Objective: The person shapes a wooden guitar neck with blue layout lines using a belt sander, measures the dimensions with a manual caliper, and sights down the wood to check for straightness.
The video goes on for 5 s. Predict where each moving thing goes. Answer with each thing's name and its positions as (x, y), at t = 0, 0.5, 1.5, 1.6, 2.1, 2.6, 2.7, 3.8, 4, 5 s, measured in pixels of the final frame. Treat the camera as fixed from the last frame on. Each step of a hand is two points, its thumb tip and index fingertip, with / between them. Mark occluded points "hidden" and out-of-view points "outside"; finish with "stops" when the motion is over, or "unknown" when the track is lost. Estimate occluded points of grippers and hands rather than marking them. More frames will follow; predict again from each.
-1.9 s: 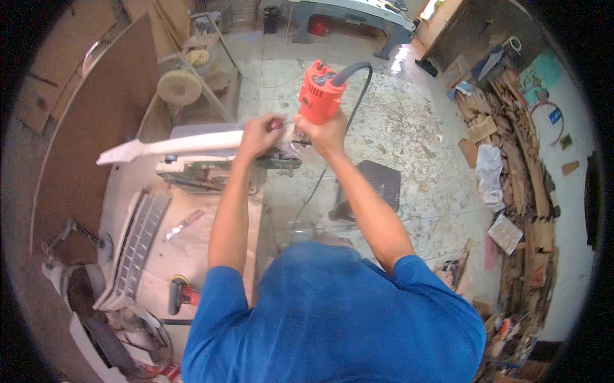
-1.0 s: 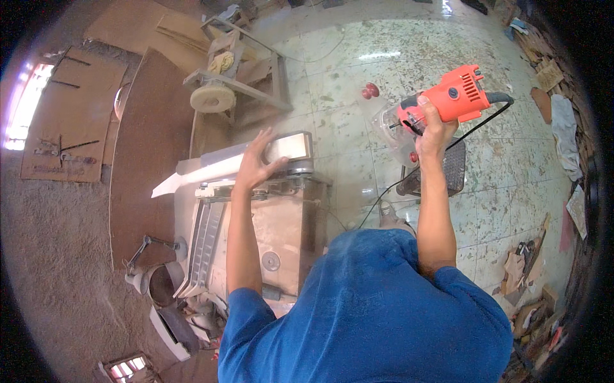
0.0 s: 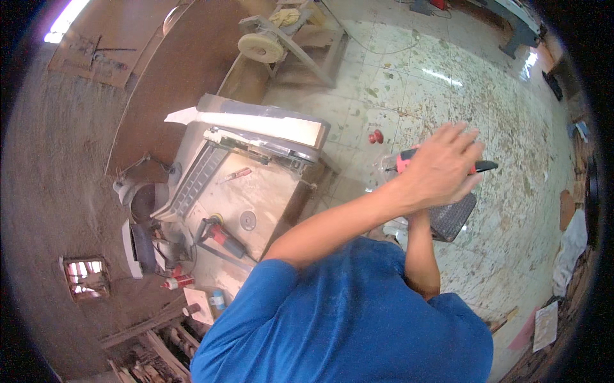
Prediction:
red trim router: (411, 161) (406, 171) (387, 178) (379, 186) (282, 196) (260, 200) (258, 197) (247, 204) stops
wooden guitar neck with blue vine pattern: (245, 123) (245, 123) (245, 123) (245, 123) (245, 123) (245, 123) (245, 123) (251, 117) (251, 114) (191, 245)
left hand: (479, 177)/(477, 153) (468, 183)/(464, 168) (416, 233)/(415, 211) (368, 269)/(372, 249) (255, 291)/(260, 283) (248, 301)/(251, 296) (245, 289)/(247, 284) (249, 128)/(268, 129) (264, 104)/(275, 105) (226, 293)/(213, 272)
right hand: (420, 155)/(422, 147) (399, 179)/(413, 167) (378, 183)/(375, 182) (372, 179)/(367, 181) (275, 187)/(272, 189) (252, 193)/(253, 198) (246, 199)/(247, 204) (283, 113)/(277, 124) (298, 106)/(284, 121) (255, 313)/(245, 299)

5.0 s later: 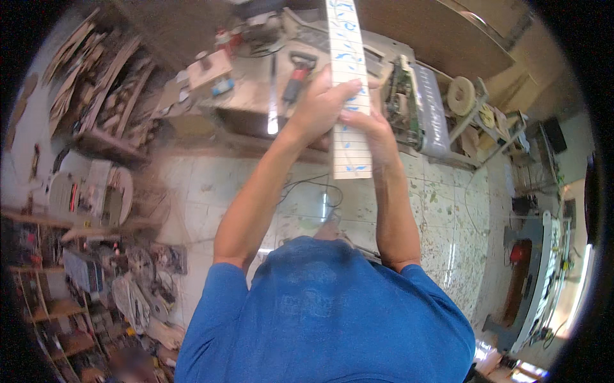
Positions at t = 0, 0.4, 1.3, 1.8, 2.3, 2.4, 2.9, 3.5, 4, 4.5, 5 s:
wooden guitar neck with blue vine pattern: (346, 48) (306, 62) (281, 65) (328, 26) (480, 44) (504, 55) (541, 109) (530, 111) (528, 106) stops
left hand: (356, 82)/(362, 70) (214, 137)/(233, 133) (210, 187)/(218, 191) (259, 177)/(259, 189) (411, 135)/(416, 127) (428, 130)/(435, 124) (448, 121)/(459, 120) (438, 119)/(455, 123) stops
right hand: (342, 112)/(335, 101) (252, 146)/(257, 119) (202, 170)/(208, 135) (266, 131)/(271, 111) (434, 104)/(435, 94) (450, 104)/(454, 94) (466, 108)/(474, 107) (458, 109)/(464, 109) stops

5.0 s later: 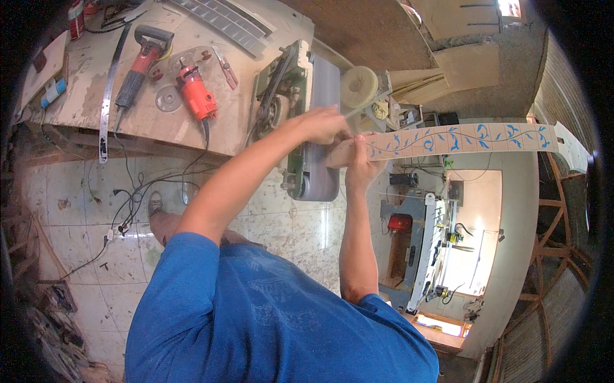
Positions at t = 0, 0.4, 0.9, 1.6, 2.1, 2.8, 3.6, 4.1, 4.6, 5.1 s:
wooden guitar neck with blue vine pattern: (457, 139) (456, 141) (457, 141) (456, 139) (452, 185) (454, 135) (452, 136) (453, 136) (452, 136) (458, 183)
left hand: (326, 134)/(350, 137) (326, 135)/(350, 138) (325, 133)/(349, 137) (326, 136)/(347, 137) (351, 143)/(357, 139) (333, 149)/(347, 142) (324, 135)/(347, 137) (323, 135)/(346, 136) (322, 137)/(345, 138) (360, 161)/(360, 153)
right hand: (362, 134)/(368, 134) (360, 136)/(368, 135) (361, 134)/(368, 135) (359, 136)/(366, 134) (413, 159)/(416, 157) (363, 135)/(373, 131) (360, 133)/(366, 131) (359, 133)/(363, 132) (359, 133)/(362, 133) (420, 181)/(424, 170)

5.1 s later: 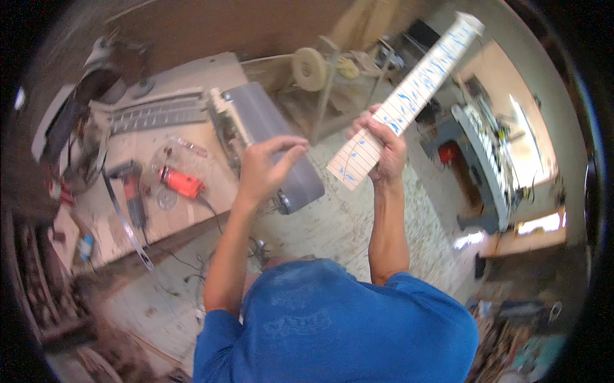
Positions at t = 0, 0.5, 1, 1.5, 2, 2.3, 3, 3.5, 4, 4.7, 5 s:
wooden guitar neck with blue vine pattern: (414, 92) (414, 100) (377, 181) (352, 230) (345, 273) (328, 305) (286, 355) (258, 366) outside (228, 379) (230, 382)
left hand: (301, 152)/(301, 144) (356, 195)/(357, 184) (365, 199)/(365, 195) (357, 225)/(347, 228) (343, 274)/(349, 264) (328, 316)/(333, 300) (292, 379)/(282, 354) outside/(227, 370) outside outside outside/(167, 382)
right hand: (372, 123)/(372, 109) (386, 142)/(379, 130) (372, 183)/(363, 181) (360, 220)/(351, 218) (356, 260)/(341, 257) (340, 285)/(321, 284) (274, 360)/(268, 346) (280, 368)/(282, 357) outside outside outside

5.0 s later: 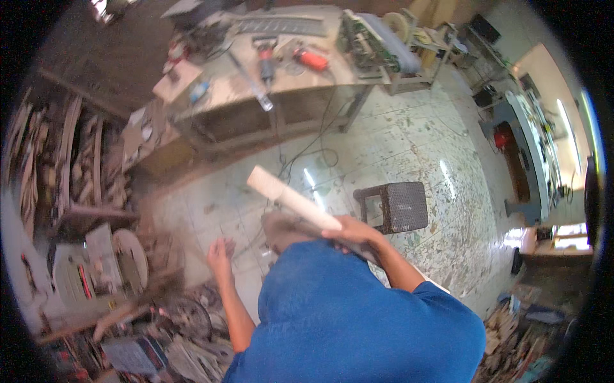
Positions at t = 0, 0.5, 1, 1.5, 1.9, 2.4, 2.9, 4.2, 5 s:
wooden guitar neck with blue vine pattern: (319, 217) (347, 237) (388, 260) (456, 276) (482, 262) (512, 231) (531, 200) (545, 172) (545, 167)
left hand: (219, 238)/(224, 238) (257, 192)/(261, 194) (380, 220)/(379, 218) (459, 252)/(455, 255) (492, 233)/(487, 236) (519, 219)/(514, 219) (532, 186)/(528, 187) (538, 146)/(536, 142) (536, 149)/(535, 146)
right hand: (323, 235)/(323, 231) (341, 248)/(344, 238) (388, 286)/(396, 267) (451, 301)/(460, 285) (477, 283)/(476, 275) (509, 243)/(506, 241) (533, 209)/(529, 207) (545, 172)/(544, 176) (545, 166)/(545, 171)

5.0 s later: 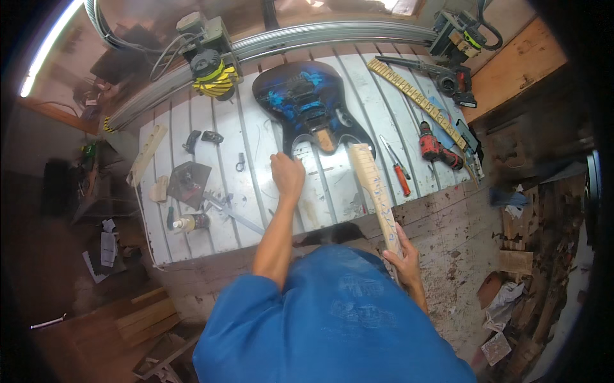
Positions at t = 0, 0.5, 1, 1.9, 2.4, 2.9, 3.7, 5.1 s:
wooden guitar neck with blue vine pattern: (383, 211) (371, 203) (373, 202) (364, 201) (358, 204) stops
black and blue guitar body: (305, 103) (316, 119) stops
left hand: (296, 159)/(284, 158) (319, 187)/(304, 182) (322, 188)/(306, 177) (338, 160)/(335, 151) (333, 159)/(331, 154) (333, 159)/(331, 155) (332, 160)/(328, 157) (335, 170)/(329, 158)
right hand: (384, 253)/(396, 224) (372, 239)/(386, 211) (380, 240)/(393, 212) (370, 241)/(383, 215) (364, 247)/(376, 221) stops

